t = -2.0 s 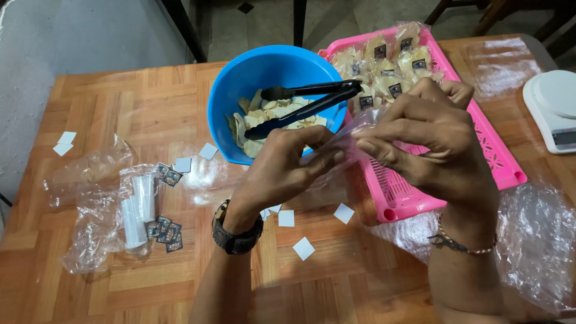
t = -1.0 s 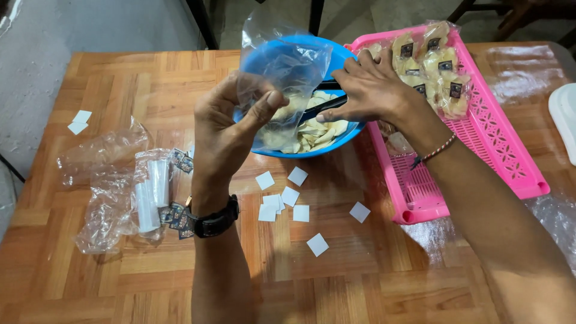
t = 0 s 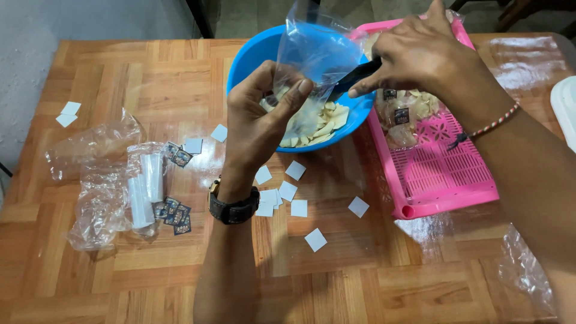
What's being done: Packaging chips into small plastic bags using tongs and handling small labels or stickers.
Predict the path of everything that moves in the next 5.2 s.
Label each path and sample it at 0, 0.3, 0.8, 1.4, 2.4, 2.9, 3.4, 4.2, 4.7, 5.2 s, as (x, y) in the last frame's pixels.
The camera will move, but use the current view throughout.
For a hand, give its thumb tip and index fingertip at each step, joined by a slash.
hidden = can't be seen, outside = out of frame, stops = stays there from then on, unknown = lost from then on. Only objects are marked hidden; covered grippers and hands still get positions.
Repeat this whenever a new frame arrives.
small clear plastic bag: (313, 67) (315, 65) (311, 64) (312, 67) (315, 68) (319, 73) (321, 78) (315, 72) (314, 72) (325, 81)
black tongs: (356, 76) (352, 74) (348, 81) (348, 85) hidden hidden (435, 38) (438, 38) (454, 35) (464, 58)
small bunch of pale chips: hidden hidden hidden hidden hidden hidden (315, 61) (307, 66) (306, 69) (325, 81)
left hand: (309, 84)/(298, 93) (308, 84)/(297, 91) (305, 83)/(296, 91) (306, 84)/(300, 87) (310, 83)/(305, 88) (317, 85)/(316, 87) (324, 93)/(326, 75) (313, 84)/(318, 66) (312, 85)/(316, 67) (326, 103)/(332, 84)
right hand: (350, 99)/(389, 74) (347, 81)/(393, 54) (338, 84)/(383, 68) (349, 96)/(382, 86) unknown

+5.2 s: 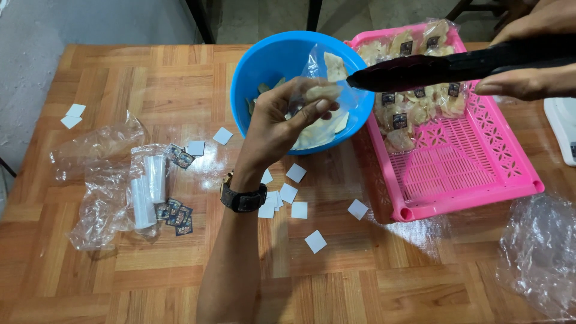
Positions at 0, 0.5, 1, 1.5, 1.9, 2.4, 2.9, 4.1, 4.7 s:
small clear plastic bag: (326, 86) (330, 91) (327, 81) (329, 76) (335, 76) (332, 75) (322, 50) (332, 55) (264, 50)
black tongs: (459, 65) (457, 65) (469, 18) (398, 46) (379, 43) (368, 14) (403, 12) (432, 23) (386, 86)
small bunch of pale chips: (326, 86) (328, 91) (322, 83) (319, 83) (323, 86) (331, 94) (310, 84) (310, 93) (268, 90)
left hand: (327, 106)/(333, 88) (333, 111)/(339, 82) (328, 97)/(334, 76) (329, 95)/(335, 86) (332, 98)/(337, 88) (335, 99)/(321, 55) (323, 97)/(321, 74) (313, 87)/(317, 85) (259, 68)/(265, 69)
right hand: (482, 94)/(491, 76) (480, 88)/(476, 71) (472, 67)/(473, 32) (399, 77)/(397, 66) (371, 85)/(375, 56) (365, 34)/(389, 43) (374, 14)/(390, 33) (383, 10)/(399, 37) (390, 118)/(401, 70)

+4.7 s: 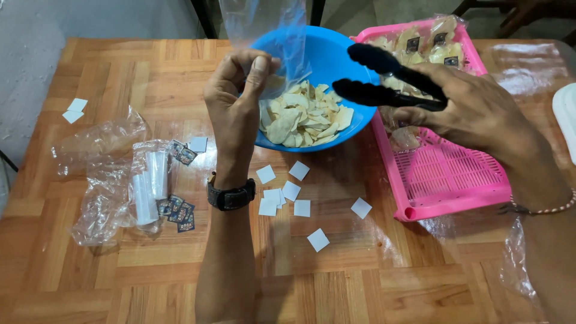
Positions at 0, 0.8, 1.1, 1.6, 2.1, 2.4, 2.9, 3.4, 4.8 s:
small clear plastic bag: (270, 43) (302, 49) (305, 50) (309, 51) (309, 52) (310, 51) (312, 52) (312, 53) (312, 43)
black tongs: (394, 83) (356, 92) (356, 91) (357, 89) (358, 83) (364, 83) (356, 84) (350, 78) (405, 63)
left hand: (264, 62)/(270, 63) (290, 70)/(295, 71) (293, 71)/(297, 71) (297, 73)/(300, 73) (297, 74)/(300, 73) (297, 75)/(300, 74) (298, 75)/(301, 75) (297, 75)/(302, 75) (291, 74)/(292, 78)
right hand: (398, 115)/(410, 66) (359, 112)/(342, 73) (357, 111)/(346, 74) (352, 110)/(358, 81) (355, 102)/(366, 77) (361, 101)/(364, 76) (354, 101)/(362, 75) (357, 88)/(358, 78) (401, 80)/(403, 49)

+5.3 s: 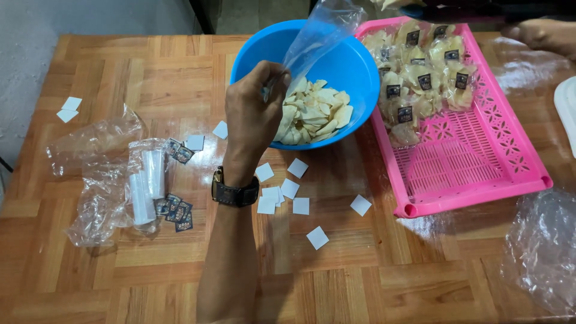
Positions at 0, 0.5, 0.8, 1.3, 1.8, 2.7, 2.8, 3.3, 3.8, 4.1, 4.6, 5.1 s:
small clear plastic bag: (317, 40) (324, 64) (328, 65) (327, 71) (323, 83) (310, 74) (311, 72) (308, 77) (308, 78) (308, 80) (308, 82) (312, 86)
black tongs: (429, 49) (459, 37) (444, 44) (430, 48) (383, 64) (390, 52) (395, 46) (387, 56) (386, 51) (382, 54) (397, 52) (384, 58)
small bunch of pale chips: (344, 51) (366, 42) (363, 49) (352, 58) (332, 74) (316, 66) (317, 63) (310, 71) (311, 71) (312, 72) (312, 74) (317, 77)
left hand: (288, 76)/(285, 78) (295, 82)/(292, 86) (295, 85)/(293, 85) (293, 92)/(304, 74) (299, 105)/(313, 68) (307, 87)/(301, 66) (306, 87)/(301, 65) (306, 89)/(304, 60) (309, 90)/(306, 62) (299, 89)/(306, 62) (300, 90)/(308, 65) (311, 92)/(314, 64)

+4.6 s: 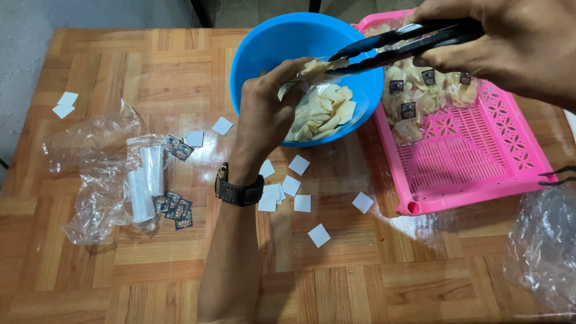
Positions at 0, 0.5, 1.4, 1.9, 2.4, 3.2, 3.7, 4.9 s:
small clear plastic bag: (311, 76) (316, 80) (317, 81) (308, 76) (297, 65) (335, 80) (390, 106) (394, 140)
black tongs: (405, 45) (392, 51) (412, 40) (420, 31) (368, 75) (387, 75) stops
left hand: (303, 85)/(311, 59) (314, 87)/(318, 58) (315, 85)/(319, 55) (300, 68)/(307, 51) (285, 55)/(295, 42) (329, 75)/(340, 60) (394, 133)/(397, 85) (384, 179)/(365, 169)
right hand: (430, 60)/(414, 16) (411, 61)/(405, 34) (435, 56)/(422, 18) (434, 45)/(415, 27) (351, 101)/(371, 66) (357, 62)/(360, 32) (426, 108)/(424, 98) (428, 118)/(429, 108)

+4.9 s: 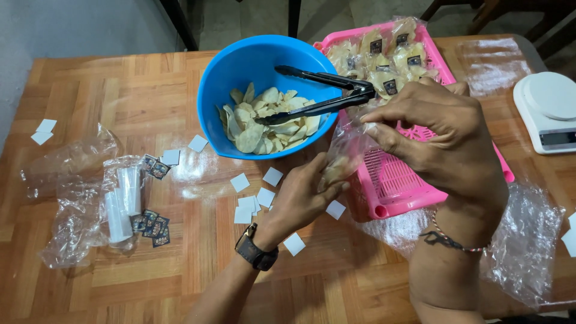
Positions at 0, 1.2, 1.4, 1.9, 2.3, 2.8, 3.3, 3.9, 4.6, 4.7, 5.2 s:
small clear plastic bag: (347, 148) (322, 144) (324, 145) (319, 148) (325, 144) (324, 143) (326, 143) (328, 142) stops
black tongs: (320, 94) (320, 94) (320, 94) (320, 94) (320, 94) (320, 94) (320, 94) (320, 94) (309, 95) (309, 95) (315, 82)
left hand: (347, 186)/(329, 177) (319, 179)/(316, 163) (315, 177)/(317, 158) (310, 178)/(312, 156) (312, 177)/(324, 158) (314, 176)/(315, 151) (312, 176)/(316, 163) (312, 177)/(318, 163) (317, 182)/(315, 159) (317, 182)/(313, 160) (316, 182)/(307, 172)
right hand: (364, 128)/(364, 119) (340, 147)/(339, 125) (343, 135)/(341, 129) (323, 139)/(323, 128) (353, 147)/(364, 140) (335, 153)/(342, 105) (346, 148)/(344, 116) (401, 76)/(398, 54) (314, 122)/(322, 74) (307, 124)/(326, 82) (326, 105)/(310, 66)

